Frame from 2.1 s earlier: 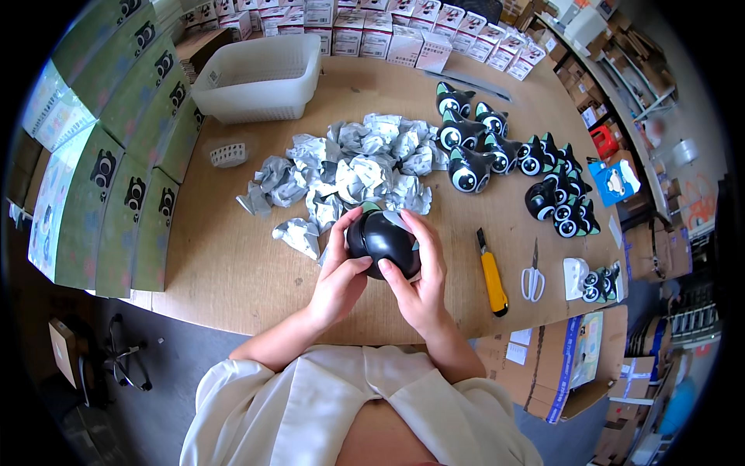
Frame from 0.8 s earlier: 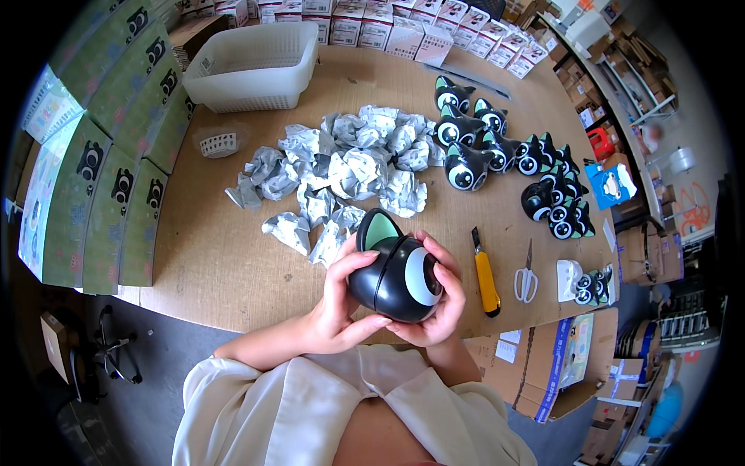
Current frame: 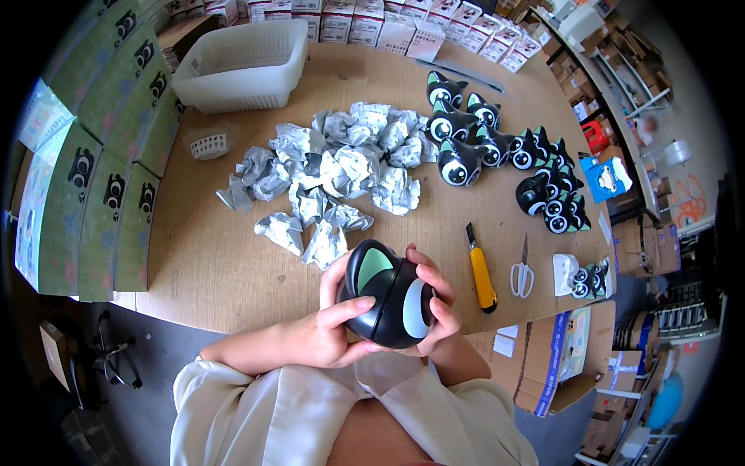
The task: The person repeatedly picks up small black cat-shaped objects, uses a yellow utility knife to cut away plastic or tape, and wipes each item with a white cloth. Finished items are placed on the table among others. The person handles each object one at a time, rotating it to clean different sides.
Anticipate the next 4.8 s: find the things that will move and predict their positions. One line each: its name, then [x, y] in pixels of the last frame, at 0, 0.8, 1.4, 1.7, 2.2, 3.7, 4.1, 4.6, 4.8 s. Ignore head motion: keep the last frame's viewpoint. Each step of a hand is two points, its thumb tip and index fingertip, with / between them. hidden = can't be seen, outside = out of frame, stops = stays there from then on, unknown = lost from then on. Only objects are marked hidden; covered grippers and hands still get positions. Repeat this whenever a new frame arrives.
black cat-head capsule: [389, 298] [382, 249] [381, 257] [391, 251] [384, 267] [404, 261] [403, 263] [397, 275] [396, 282]
left hand: [386, 350]/[368, 303] [345, 223]/[356, 212] [357, 230]/[365, 226] [380, 286]/[381, 213] [373, 321]/[347, 225] [394, 297]/[386, 222] [394, 305]/[387, 222] [389, 317]/[378, 234] [390, 329]/[381, 248]
right hand: [371, 344]/[431, 306] [370, 287]/[398, 215] [367, 289]/[393, 230] [374, 275]/[375, 282] [378, 329]/[385, 319] [392, 297]/[423, 231] [392, 299]/[424, 234] [384, 323]/[421, 251] [382, 335]/[420, 263]

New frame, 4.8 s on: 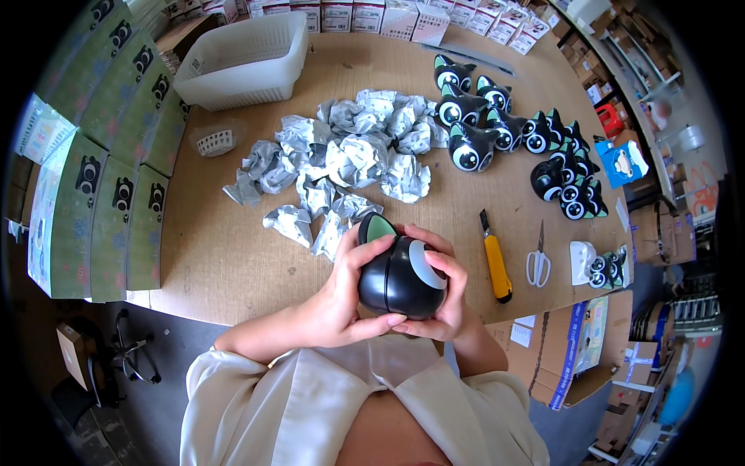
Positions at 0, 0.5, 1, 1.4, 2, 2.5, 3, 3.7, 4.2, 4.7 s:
black cat-head capsule: [402, 274] [394, 261] [409, 255] [574, 220] [564, 216] [563, 211] [564, 203] stops
black cat-head capsule: [602, 273] [602, 273] [602, 273] [602, 273] [602, 273] [602, 273] [602, 273] [598, 273] [491, 246] [300, 238]
yellow utility knife: [496, 262] [496, 262] [496, 262] [496, 262] [496, 262] [496, 262] [496, 262] [496, 262] [496, 262] [475, 254]
clear plastic wrap: hidden hidden hidden hidden hidden hidden hidden hidden [493, 247] [303, 240]
left hand: [398, 322]/[386, 239] [387, 307]/[372, 238] [400, 296]/[383, 199] [411, 263]/[401, 193] [541, 201]/[555, 162] [518, 172]/[548, 151] [519, 174]/[547, 145] [551, 192]/[575, 155] [491, 282]/[486, 215] [307, 280]/[277, 197]
right hand: [390, 328]/[427, 254] [390, 321]/[456, 213] [392, 305]/[454, 216] [543, 228]/[589, 223] [538, 227]/[586, 221] [538, 221]/[579, 214] [536, 210]/[578, 198] [594, 266]/[610, 284] [506, 285]/[520, 259] [473, 282]/[487, 257]

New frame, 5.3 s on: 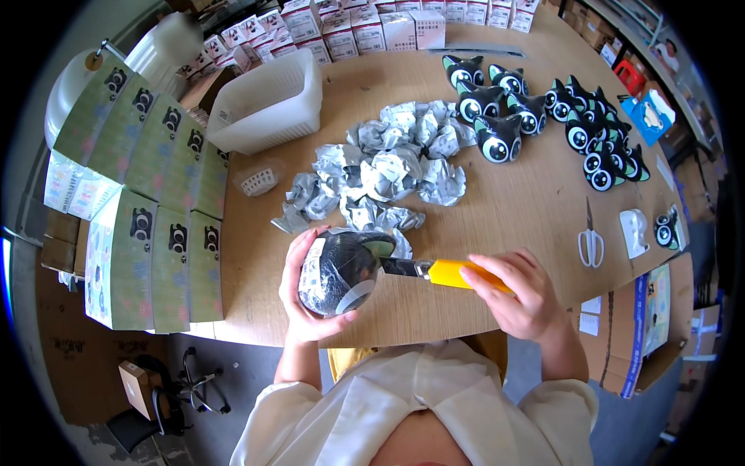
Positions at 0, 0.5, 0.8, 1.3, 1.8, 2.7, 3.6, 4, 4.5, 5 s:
black cat-head capsule: [340, 274] [351, 276] [349, 264] [397, 273] [402, 269] [386, 248] [394, 243] [372, 248] [421, 226] [410, 257]
yellow utility knife: [456, 274] [554, 219] [518, 236] [528, 242] stops
clear plastic wrap: [335, 274] [346, 275] [347, 264] [404, 271] [413, 265] [401, 255] [404, 261] [387, 259] [429, 233] [422, 247]
left hand: [355, 315]/[314, 233] [359, 319]/[329, 231] [355, 308]/[316, 222] [419, 300]/[379, 262] [416, 288]/[395, 269] [420, 289]/[349, 224] [364, 254]/[378, 219] [366, 274]/[361, 229] [404, 272]/[374, 207] [413, 285]/[396, 214]
right hand: [482, 288]/[468, 271] [544, 253]/[556, 227] [529, 260]/[530, 238] [445, 259]/[452, 218] [449, 251]/[451, 223] [434, 281]/[444, 276] [425, 288]/[446, 260] [407, 290]/[411, 294] [452, 254]/[462, 264] [455, 254]/[467, 259]

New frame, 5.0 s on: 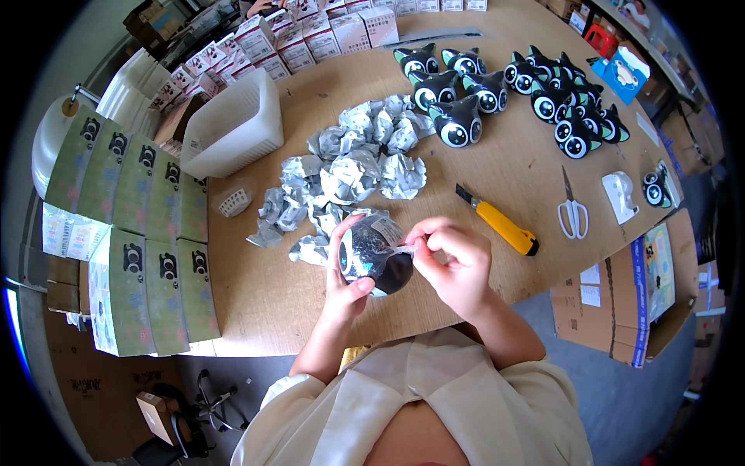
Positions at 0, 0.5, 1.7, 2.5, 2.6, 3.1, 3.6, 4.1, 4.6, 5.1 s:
black cat-head capsule: [375, 255] [368, 252] [399, 247] [431, 283] [466, 293] [477, 264] [499, 234] [491, 232] [430, 274] [428, 266]
clear plastic wrap: [380, 245] [374, 247] [409, 244] [466, 236] [475, 242] [573, 238] [660, 268] stops
left hand: [373, 282]/[355, 216] [392, 274]/[354, 216] [337, 244]/[366, 213] [415, 324]/[431, 242] [426, 300]/[442, 238] [447, 234]/[477, 240] [501, 267]/[482, 199] [484, 274]/[439, 189] [428, 309]/[432, 251] [416, 300]/[414, 239]
right hand: [413, 247]/[425, 250] [409, 255]/[396, 226] [395, 276]/[420, 215] [483, 232]/[480, 226] [496, 237]/[495, 230] [585, 248]/[590, 244] [651, 260]/[664, 258] [478, 267]/[513, 198] [424, 302]/[439, 244] [430, 299]/[438, 236]

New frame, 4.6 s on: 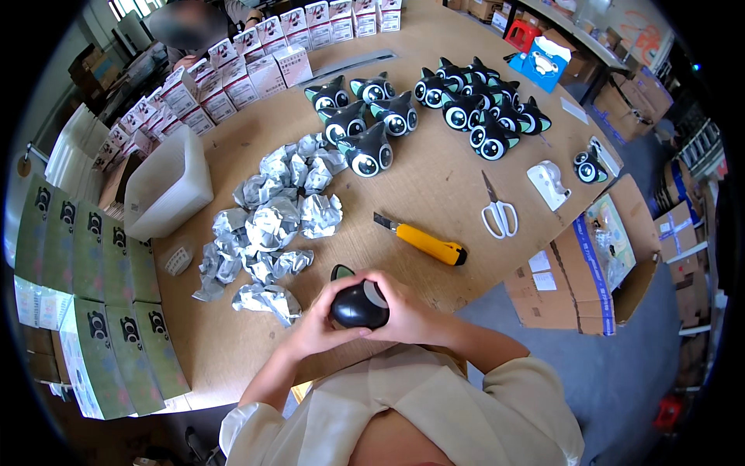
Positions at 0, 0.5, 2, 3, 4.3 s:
black cat-head capsule: [360, 303] [355, 296] [269, 297] [189, 343] [312, 297]
crumpled silver foil pouch: hidden [351, 300] [275, 257] [214, 269] [211, 266]
left hand: [366, 335]/[357, 281] [353, 329]/[339, 273] [262, 308]/[252, 263] [192, 357]/[171, 330] [299, 315]/[279, 263]
right hand: [360, 329]/[361, 275] [363, 326]/[359, 267] [271, 283]/[248, 241] [228, 286]/[192, 255] [333, 320]/[310, 271]

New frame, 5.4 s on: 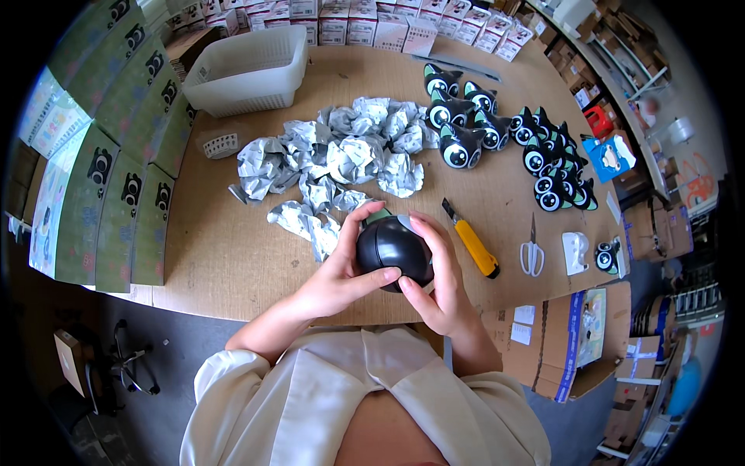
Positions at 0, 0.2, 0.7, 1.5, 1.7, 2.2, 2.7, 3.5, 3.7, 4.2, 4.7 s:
black cat-head capsule: [393, 252] [393, 255] [392, 263] [388, 265] [389, 269] [390, 284] [431, 253] [604, 227] [597, 226] [596, 232] [596, 232]
black cat-head capsule: [607, 257] [607, 257] [607, 257] [607, 257] [607, 257] [607, 257] [607, 257] [607, 257] [607, 257] [605, 258] [462, 240]
left hand: [396, 279]/[380, 203] [399, 289]/[384, 210] [400, 304]/[387, 222] [399, 302]/[384, 228] [398, 308]/[385, 234] [392, 327]/[358, 272] [393, 300]/[384, 195] [416, 235]/[420, 188] [421, 235]/[428, 190] [438, 242]/[446, 206] [454, 267]/[441, 220]
right hand: [398, 280]/[415, 221] [382, 295]/[415, 231] [378, 304]/[415, 247] [378, 304]/[411, 252] [380, 307]/[411, 258] [400, 337]/[464, 220] [402, 299]/[459, 215] [580, 226]/[603, 228] [574, 230]/[596, 227] [596, 261]/[616, 267] [460, 280]/[493, 241]

